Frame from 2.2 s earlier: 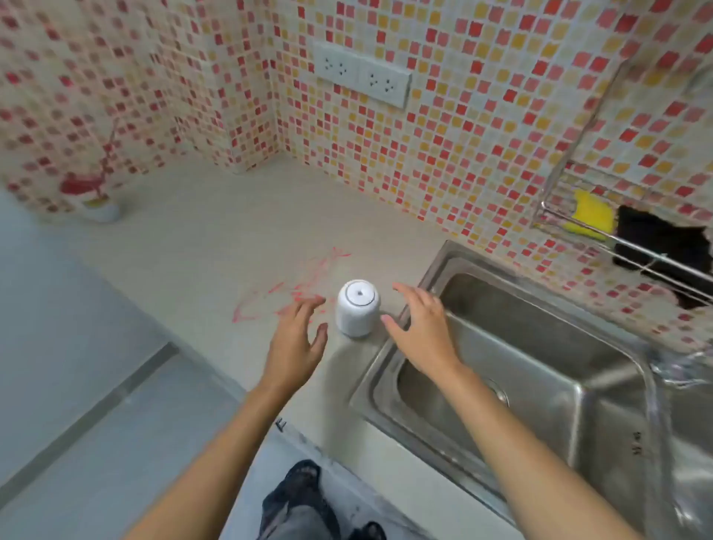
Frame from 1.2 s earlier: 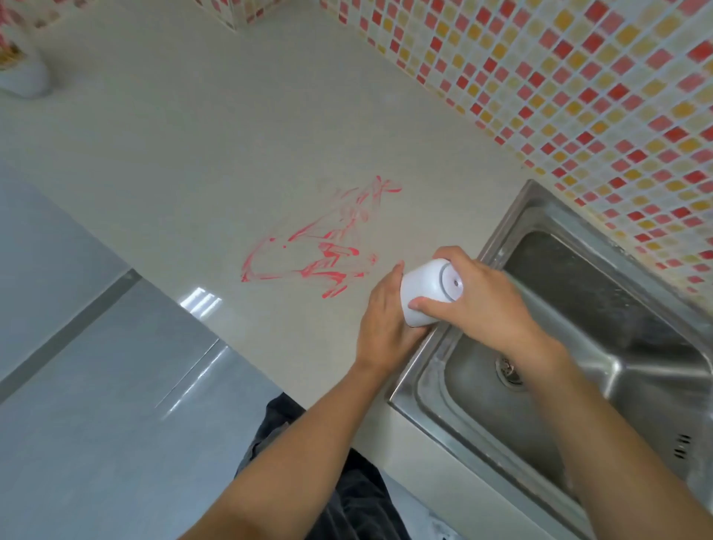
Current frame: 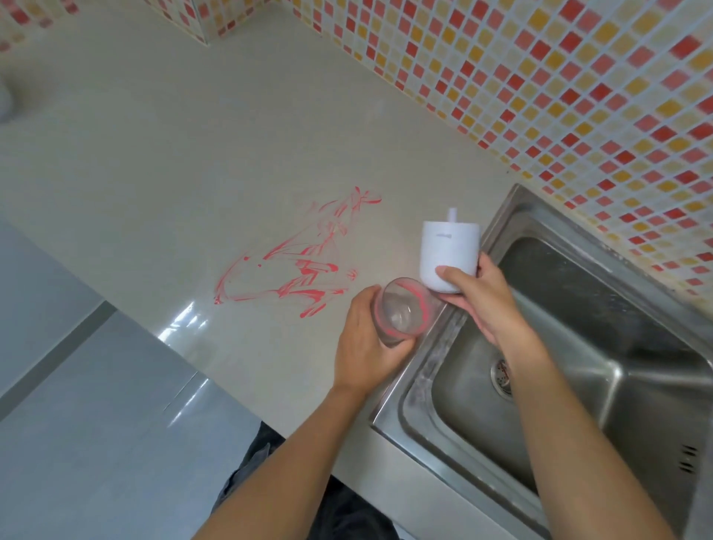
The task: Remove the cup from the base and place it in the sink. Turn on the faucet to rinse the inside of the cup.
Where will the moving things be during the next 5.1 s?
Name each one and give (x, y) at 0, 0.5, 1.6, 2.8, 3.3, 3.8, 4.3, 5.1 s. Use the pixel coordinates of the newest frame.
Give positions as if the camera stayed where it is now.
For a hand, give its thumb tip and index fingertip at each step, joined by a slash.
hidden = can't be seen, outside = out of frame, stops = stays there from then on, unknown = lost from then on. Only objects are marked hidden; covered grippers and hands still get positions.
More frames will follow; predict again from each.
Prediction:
white cylindrical base: (449, 255) (432, 240) stops
clear plastic cup: (402, 310) (402, 310) (528, 410) (566, 402) outside outside outside outside
pink-stained white stirrer: (452, 216) (436, 237) stops
left hand: (418, 333)/(379, 289) (418, 331)/(380, 286) (514, 434)/(523, 382) (521, 417)/(563, 377) outside outside outside outside
right hand: (436, 275)/(452, 250) (410, 276)/(444, 229) (552, 475)/(594, 466) (624, 483)/(652, 473) outside outside outside outside

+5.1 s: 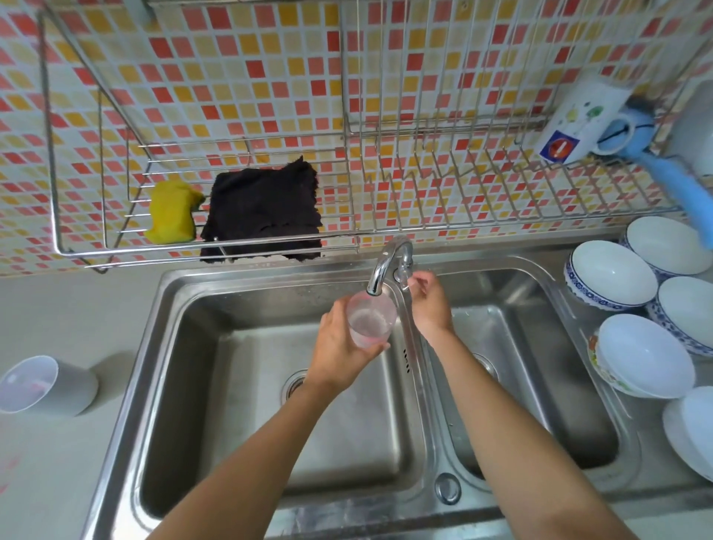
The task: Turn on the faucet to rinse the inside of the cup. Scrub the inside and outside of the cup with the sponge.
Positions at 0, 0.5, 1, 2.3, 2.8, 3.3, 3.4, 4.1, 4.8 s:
clear plastic cup: (370, 318) (369, 320) (372, 323) (294, 382) (208, 362) (145, 346) (137, 345) (185, 316) (195, 321)
yellow sponge: (173, 210) (173, 210) (173, 210) (173, 210) (173, 210) (152, 201) (161, 206) (214, 314) (219, 354)
left hand: (388, 343)/(359, 296) (391, 344)/(362, 300) (393, 346)/(364, 302) (264, 404)/(294, 362) (227, 391)/(183, 345) (161, 373)/(116, 325) (155, 369)/(109, 320) (195, 347)/(165, 283) (207, 349)/(192, 287)
right hand: (412, 279)/(412, 279) (413, 357)/(414, 337) (415, 363)/(415, 339) (410, 355)/(416, 336) (238, 333)/(237, 307) (131, 215)/(149, 182) (151, 209)/(162, 191) (233, 332)/(195, 319) (220, 365)/(190, 345)

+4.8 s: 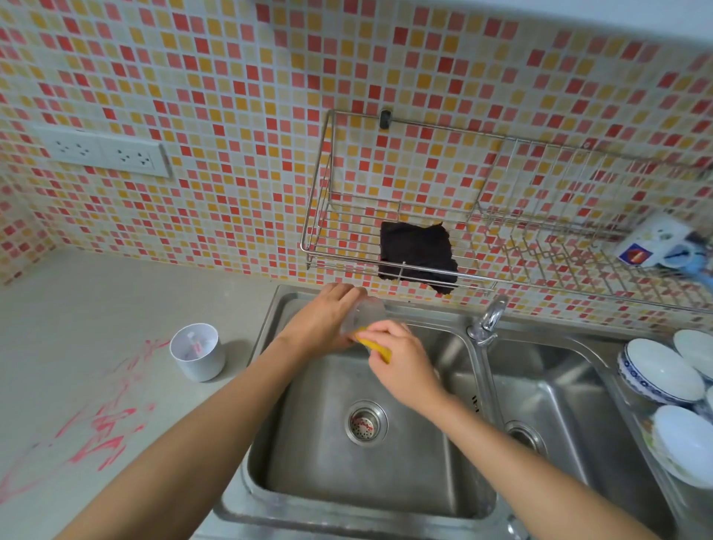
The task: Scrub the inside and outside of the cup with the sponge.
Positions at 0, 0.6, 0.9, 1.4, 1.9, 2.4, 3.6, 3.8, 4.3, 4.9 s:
clear plastic cup: (363, 317) (362, 318) (359, 316) (364, 327) (371, 334) (367, 333) (361, 336) (359, 337) (361, 341) (359, 323)
yellow sponge: (374, 346) (375, 327) (379, 355) (381, 371) (389, 375) (380, 341) (367, 376) (373, 343) (382, 345) (379, 346)
left hand: (368, 340)/(366, 292) (372, 348)/(362, 293) (370, 344)/(363, 289) (361, 352)/(376, 304) (363, 358)/(385, 309) (366, 364)/(375, 310) (359, 363)/(372, 314) (355, 364)/(366, 312) (358, 368)/(372, 314) (373, 355)/(358, 298)
right hand: (378, 354)/(359, 334) (379, 340)/(375, 339) (379, 341)/(364, 332) (373, 350)/(360, 343) (381, 355)/(368, 350) (390, 359)/(378, 350) (371, 360)/(349, 357) (391, 361)/(366, 349) (393, 370)/(370, 350) (382, 348)/(367, 332)

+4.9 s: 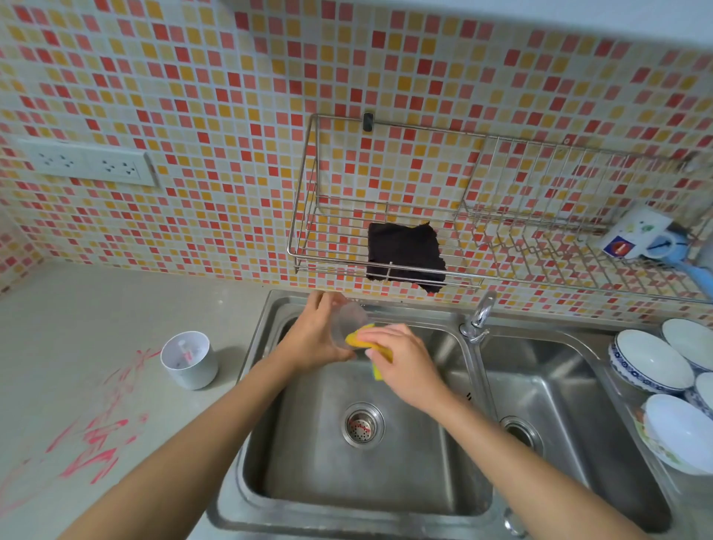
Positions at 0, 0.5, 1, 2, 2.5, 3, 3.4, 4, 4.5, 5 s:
clear plastic cup: (349, 325) (356, 341) (358, 346) (346, 356) (352, 348) (350, 339) (353, 347) (354, 350) (352, 346) (355, 342)
yellow sponge: (369, 347) (367, 339) (365, 345) (363, 376) (365, 356) (357, 359) (355, 363) (361, 349) (362, 346) (372, 380)
left hand: (364, 356)/(347, 300) (357, 368)/(367, 312) (359, 370)/(368, 313) (346, 384)/(358, 328) (354, 380)/(359, 323) (351, 368)/(356, 312) (347, 377)/(361, 320) (355, 377)/(370, 319) (354, 377)/(368, 320) (349, 370)/(364, 315)
right hand: (372, 349)/(356, 333) (385, 359)/(364, 347) (382, 366)/(361, 354) (367, 372)/(348, 369) (373, 377)/(362, 366) (377, 363)/(355, 358) (380, 376)/(354, 372) (378, 365)/(369, 365) (378, 362)/(366, 361) (368, 374)/(360, 356)

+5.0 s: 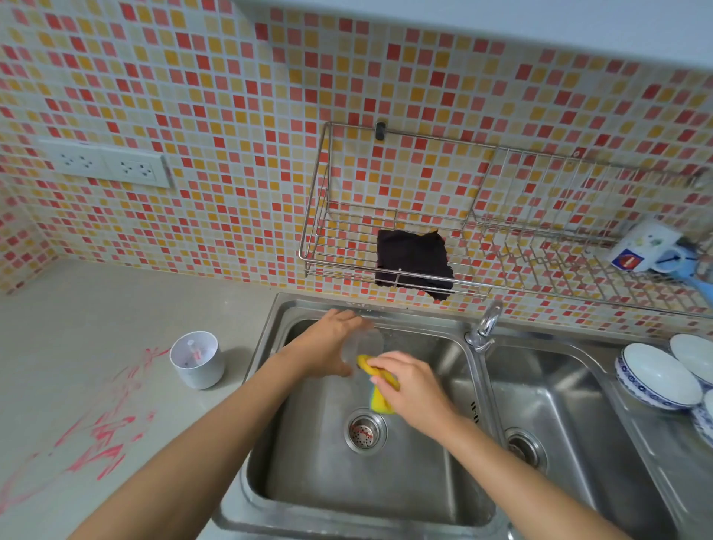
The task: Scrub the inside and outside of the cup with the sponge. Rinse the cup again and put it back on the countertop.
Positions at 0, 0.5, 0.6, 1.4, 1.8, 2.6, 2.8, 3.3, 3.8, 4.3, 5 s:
clear plastic cup: (362, 346) (362, 347) (362, 349) (335, 331) (317, 331) (434, 361) (463, 357) (480, 356) (466, 349) (459, 361) (467, 373)
yellow sponge: (379, 385) (388, 365) (380, 380) (348, 241) (338, 256) (347, 254) stops
left hand: (356, 374)/(372, 320) (358, 375)/(369, 321) (357, 375)/(370, 321) (340, 358)/(333, 302) (324, 358)/(317, 304) (436, 388)/(427, 350) (468, 385)/(455, 346) (496, 381)/(473, 348) (488, 368)/(456, 338) (478, 377)/(449, 347) (485, 390)/(455, 360)
right hand: (375, 379)/(367, 361) (394, 369)/(379, 361) (387, 381)/(371, 372) (349, 221)/(344, 217) (342, 242)/(340, 255) (488, 370)/(506, 355) (484, 357)/(499, 338) (483, 358)/(468, 340) (475, 356)/(466, 344) (482, 359)/(470, 344) (476, 355)/(470, 344)

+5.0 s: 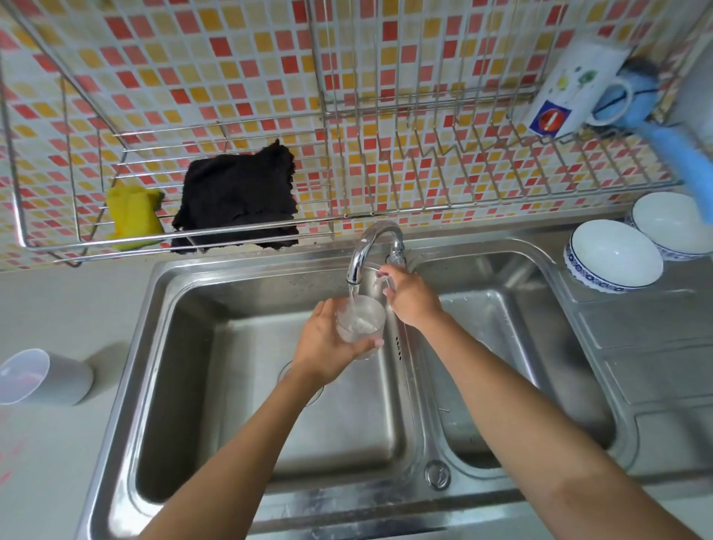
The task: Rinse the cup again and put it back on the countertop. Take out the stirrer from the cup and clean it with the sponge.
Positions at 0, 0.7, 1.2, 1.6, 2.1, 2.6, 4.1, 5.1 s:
white cylindrical base: (43, 377) (43, 377) (43, 377) (43, 377) (43, 377) (43, 377) (14, 387) outside
clear plastic cup: (361, 321) (345, 338) (338, 346) (312, 367) (253, 366) (224, 398) (4, 467) (4, 467)
pink-stained white stirrer: (27, 378) (27, 378) (27, 378) (27, 378) (27, 378) (27, 378) (27, 378) outside
left hand: (381, 339)/(348, 307) (366, 364)/(338, 320) (353, 370)/(330, 329) (311, 385)/(306, 340) (275, 382)/(295, 350) (238, 428)/(218, 375) outside outside
right hand: (389, 286)/(381, 274) (406, 267)/(403, 267) (398, 350)/(410, 320) (401, 361)/(406, 325) (399, 348)/(407, 320) (353, 394)/(353, 360) (24, 404)/(48, 340) outside/(4, 316)

